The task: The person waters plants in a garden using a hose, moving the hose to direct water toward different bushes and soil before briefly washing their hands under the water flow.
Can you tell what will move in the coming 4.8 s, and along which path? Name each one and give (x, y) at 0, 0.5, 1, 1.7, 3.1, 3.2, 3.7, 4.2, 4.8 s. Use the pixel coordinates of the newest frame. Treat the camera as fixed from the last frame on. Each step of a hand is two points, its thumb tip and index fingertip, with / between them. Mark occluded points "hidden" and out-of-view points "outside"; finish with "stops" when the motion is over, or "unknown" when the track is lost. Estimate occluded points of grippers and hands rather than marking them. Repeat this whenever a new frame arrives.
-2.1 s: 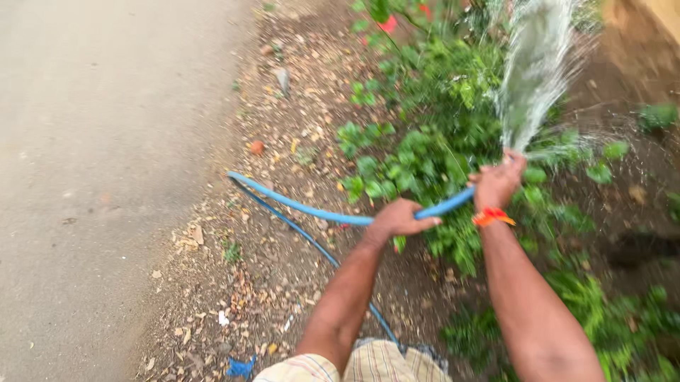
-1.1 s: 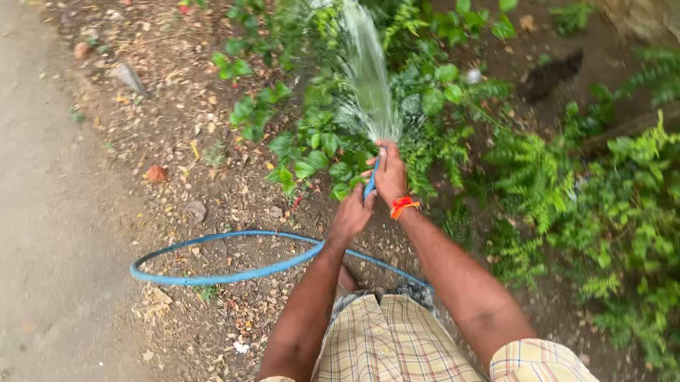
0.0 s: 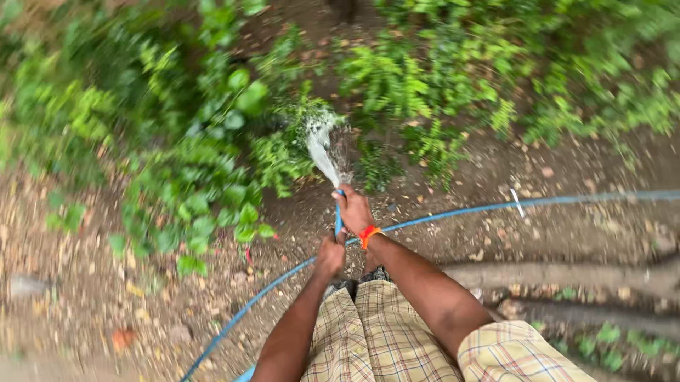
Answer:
blue garden hose: (339, 223) (431, 256) (465, 269) (471, 235) (508, 245) (510, 247) (514, 245) (510, 238) (489, 230)
left hand: (342, 229)/(336, 237) (425, 263)/(415, 266) (462, 277)/(453, 273) (468, 242)/(453, 243) (505, 252)/(491, 253) (507, 253)/(489, 256) (511, 254)/(495, 253) (507, 247)/(490, 243) (486, 239)/(470, 236)
right hand: (335, 193)/(338, 187) (453, 234)/(459, 227) (490, 249)/(494, 243) (501, 214)/(508, 209) (539, 222)/(542, 215) (542, 224)/(544, 217) (542, 223)/(544, 216) (539, 216)/(542, 211) (516, 209)/(519, 201)

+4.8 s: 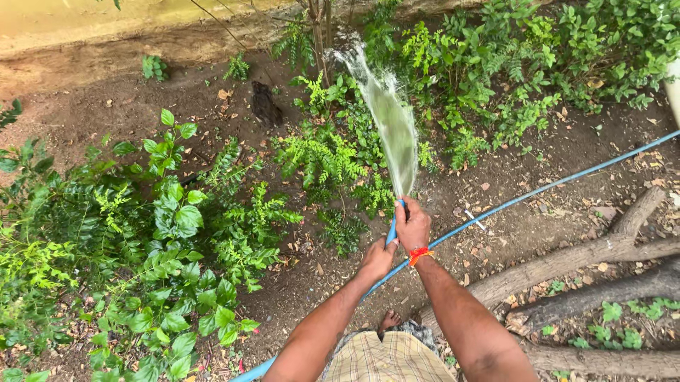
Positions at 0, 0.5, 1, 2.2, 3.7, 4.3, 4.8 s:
blue garden hose: (392, 230) (383, 242) (385, 249) (396, 261) (394, 267) (392, 258) (389, 246)
left hand: (395, 239)/(388, 243) (386, 249)/(379, 257) (387, 257)/(381, 265) (398, 270)/(392, 274) (396, 275)/(390, 276) (393, 266)/(387, 273) (391, 253)/(386, 255)
right hand: (398, 204)/(400, 197) (389, 212)/(394, 207) (392, 222)/(395, 215) (407, 233)/(411, 229) (407, 241)/(411, 237) (404, 230)/(408, 228) (400, 218)/(406, 215)

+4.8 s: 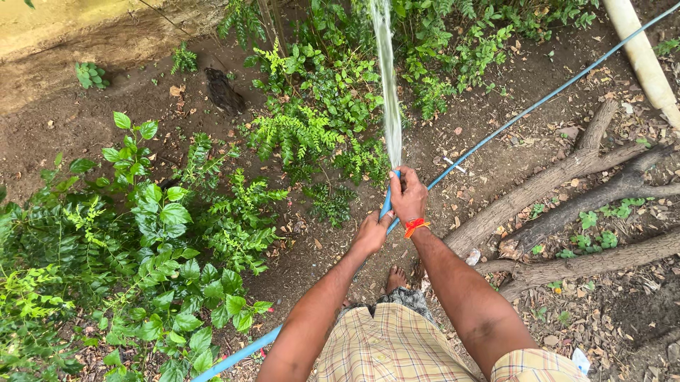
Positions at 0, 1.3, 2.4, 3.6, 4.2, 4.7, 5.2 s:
blue garden hose: (387, 205) (404, 219) (410, 226) (413, 216) (427, 213) (429, 209) (426, 204)
left hand: (390, 211)/(384, 215) (407, 226)/(401, 227) (412, 234)/(405, 236) (417, 223)/(404, 222) (429, 221)/(420, 222) (432, 215)/(426, 224) (428, 212)/(422, 223)
right hand: (392, 174)/(397, 170) (413, 190)/(417, 187) (421, 198)/(424, 196) (423, 187)/(427, 183) (435, 183)/(438, 179) (437, 179)/(440, 175) (432, 175)/(434, 171)

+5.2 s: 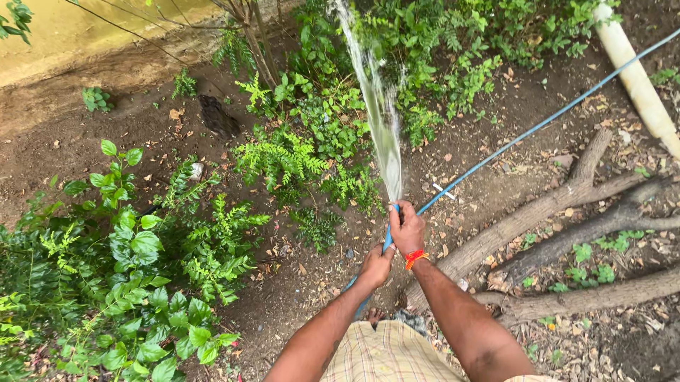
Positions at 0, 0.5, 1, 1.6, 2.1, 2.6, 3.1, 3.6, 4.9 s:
blue garden hose: (389, 237) (384, 241) (369, 247) (357, 250) (350, 256) (351, 255) (362, 258) (355, 260) (341, 250)
left hand: (392, 244)/(388, 254) (388, 247)/(389, 257) (375, 252)/(375, 263) (362, 255)/(364, 259) (354, 261)/(354, 265) (355, 262)/(354, 261) (366, 266)/(366, 270) (361, 266)/(360, 265) (346, 254)/(347, 260)
right hand: (392, 208)/(395, 204) (386, 211)/(389, 206) (369, 215)/(374, 211) (356, 218)/(361, 214) (351, 222)/(355, 220) (355, 224)/(360, 222) (368, 228)/(372, 225) (358, 228)/(363, 226) (338, 216)/(343, 212)

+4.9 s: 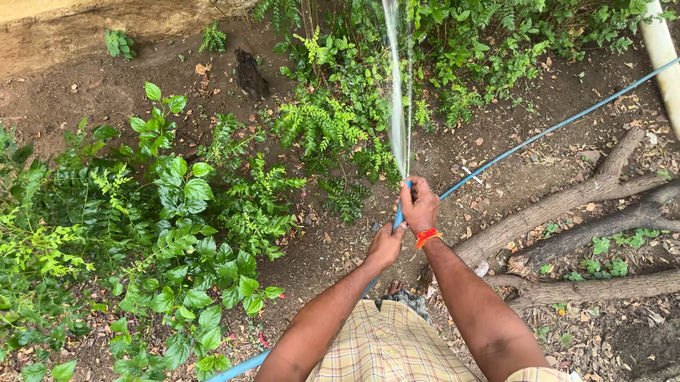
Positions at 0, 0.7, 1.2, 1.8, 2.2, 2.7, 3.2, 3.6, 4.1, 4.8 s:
blue garden hose: (399, 218) (397, 221) (394, 223) (393, 216) (392, 210) (391, 207) (390, 205) (390, 209) (393, 203) (426, 154)
left hand: (403, 223)/(399, 229) (400, 225)/(399, 236) (399, 227)/(398, 232) (396, 223)/(393, 228) (396, 216)/(392, 219) (395, 214)/(387, 215) (394, 210)/(389, 213) (394, 215)/(391, 220) (395, 209)/(397, 217) (420, 135)/(428, 148)
right hand: (403, 184)/(407, 180) (399, 187)/(403, 184) (398, 188)/(401, 185) (396, 183)/(399, 181) (396, 176)/(400, 173) (397, 174)/(401, 169) (396, 173)/(399, 166) (396, 178)/(398, 171) (402, 170)/(398, 168) (417, 76)/(405, 79)

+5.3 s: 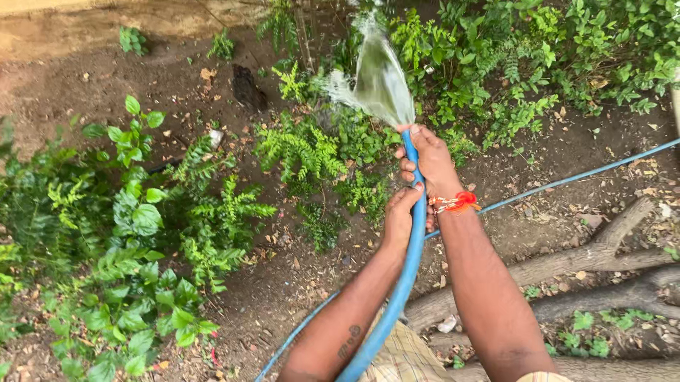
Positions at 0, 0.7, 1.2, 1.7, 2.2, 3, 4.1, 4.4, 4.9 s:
blue garden hose: (419, 218) (427, 216) (395, 218) (354, 180) (337, 164) (322, 157) (339, 162) (330, 167) (328, 173)
left hand: (419, 187)/(425, 199) (437, 223)/(417, 186) (404, 228)/(387, 189) (360, 193)/(349, 162) (341, 176)/(332, 149) (326, 166)/(321, 137) (341, 170)/(342, 140) (331, 174)/(334, 142) (331, 178)/(334, 145)
right hand: (415, 132)/(402, 132) (435, 160)/(424, 157) (402, 115)/(394, 127) (369, 97)/(356, 89) (334, 82)/(322, 84) (339, 67)/(328, 64) (373, 70)/(359, 65) (360, 84)/(350, 77) (363, 87)/(351, 80)

